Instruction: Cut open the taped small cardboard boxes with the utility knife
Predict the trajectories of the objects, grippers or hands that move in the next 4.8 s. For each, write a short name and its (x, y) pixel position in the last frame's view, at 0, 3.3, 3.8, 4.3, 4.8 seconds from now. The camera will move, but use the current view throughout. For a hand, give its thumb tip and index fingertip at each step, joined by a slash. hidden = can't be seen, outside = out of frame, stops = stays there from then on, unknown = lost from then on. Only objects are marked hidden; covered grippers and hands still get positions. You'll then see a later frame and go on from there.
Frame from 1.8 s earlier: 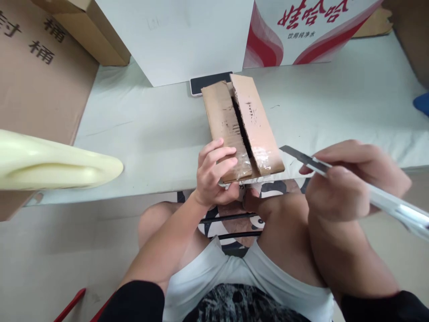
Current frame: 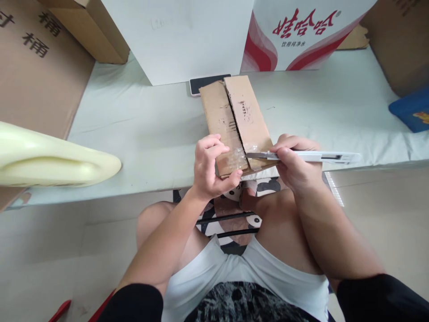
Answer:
white utility knife: (307, 157) hidden hidden (285, 145) (285, 145)
small taped cardboard box: (236, 126) (230, 172) (234, 175) (221, 157) (205, 136)
right hand: (277, 148)/(269, 154) (296, 125)/(290, 123) (303, 123)/(295, 122) (298, 125)/(293, 118) (254, 153)/(256, 126)

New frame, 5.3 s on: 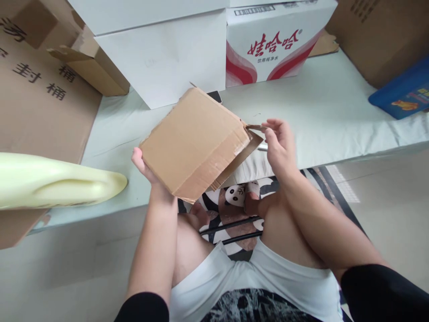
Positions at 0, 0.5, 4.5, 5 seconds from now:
small taped cardboard box: (198, 146) (200, 142) (251, 63) (425, 30)
left hand: (131, 147)/(159, 143) (141, 150)/(167, 141) (137, 144)/(171, 133) (157, 142)/(187, 137)
right hand: (264, 131)/(264, 124) (215, 176)/(214, 162) (308, 123)/(282, 134) (405, 96)/(412, 93)

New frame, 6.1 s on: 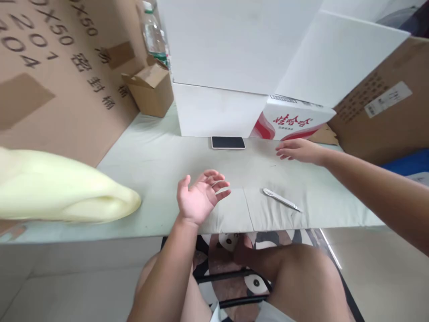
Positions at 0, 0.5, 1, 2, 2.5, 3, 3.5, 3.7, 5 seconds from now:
small taped cardboard box with torn flap: (151, 88) (151, 88) (171, 110) (251, 199) (251, 196) (249, 185) (235, 173) (234, 174) (232, 158)
left hand: (191, 174)/(213, 175) (162, 162)/(187, 164) (163, 163)/(193, 166) (225, 170)/(223, 176) (215, 179)/(205, 191) (207, 181)/(197, 172) (213, 180)/(206, 166) (211, 180)/(204, 164) (178, 171)/(190, 166)
right hand: (278, 152)/(275, 152) (152, 120)/(146, 115) unknown

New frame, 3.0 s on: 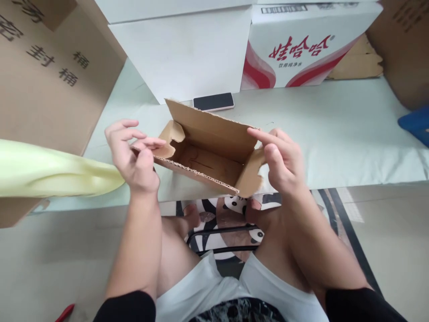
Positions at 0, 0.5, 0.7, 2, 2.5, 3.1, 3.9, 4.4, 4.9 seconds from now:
white utility knife: (262, 159) (262, 159) (262, 159) (262, 159) (262, 159) (262, 159) (263, 153) (282, 115) hidden
small taped cardboard box with torn flap: (208, 150) (197, 138) (198, 139) (196, 120) (217, 117) (208, 130) (202, 130) (203, 131) (203, 133)
left hand: (150, 151)/(140, 142) (165, 148)/(152, 133) (165, 149)/(152, 131) (130, 143)/(153, 137) (183, 145)/(190, 147) (195, 156)/(193, 152) (200, 165)/(207, 152) (203, 165)/(209, 152) (213, 174)/(208, 158)
right hand: (265, 147)/(243, 131) (243, 148)/(237, 137) (245, 147)/(259, 111) (253, 145)/(238, 125) (241, 164)/(231, 139) (241, 158)/(230, 146) (265, 157)/(262, 149) (273, 125)/(279, 115) unknown

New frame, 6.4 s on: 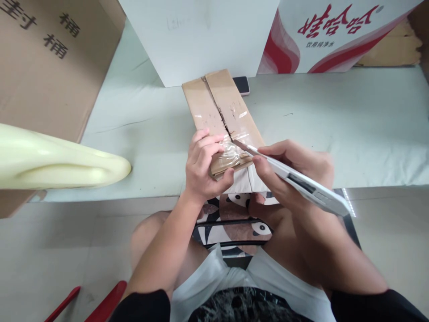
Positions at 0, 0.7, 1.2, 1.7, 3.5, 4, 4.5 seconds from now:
white utility knife: (295, 178) (307, 178) (311, 186) (371, 182) (318, 149) stops
small taped cardboard box with torn flap: (223, 123) (224, 121) (224, 121) (221, 121) (235, 181) (245, 187) (239, 184)
left hand: (237, 170)/(226, 152) (237, 171)/(225, 151) (235, 172)/(221, 150) (227, 168)/(197, 137) unknown
right hand: (251, 157)/(255, 162) (258, 157)/(261, 164) (259, 163)/(260, 168) (319, 154)/(312, 164) (305, 125)/(266, 133) (291, 132)/(289, 144) (286, 133)/(290, 143)

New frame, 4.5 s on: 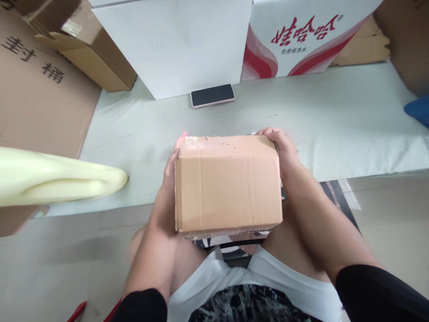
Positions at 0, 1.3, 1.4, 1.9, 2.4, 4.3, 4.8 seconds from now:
small taped cardboard box with torn flap: (228, 185) (192, 140) (190, 142) (203, 152) (192, 151) (187, 159) (173, 153)
right hand: (265, 135)/(270, 143) (256, 139)/(252, 127) (247, 146)/(247, 126) (248, 142)/(247, 131) (243, 157)/(241, 160) (221, 165)/(221, 141) (258, 131)/(254, 120)

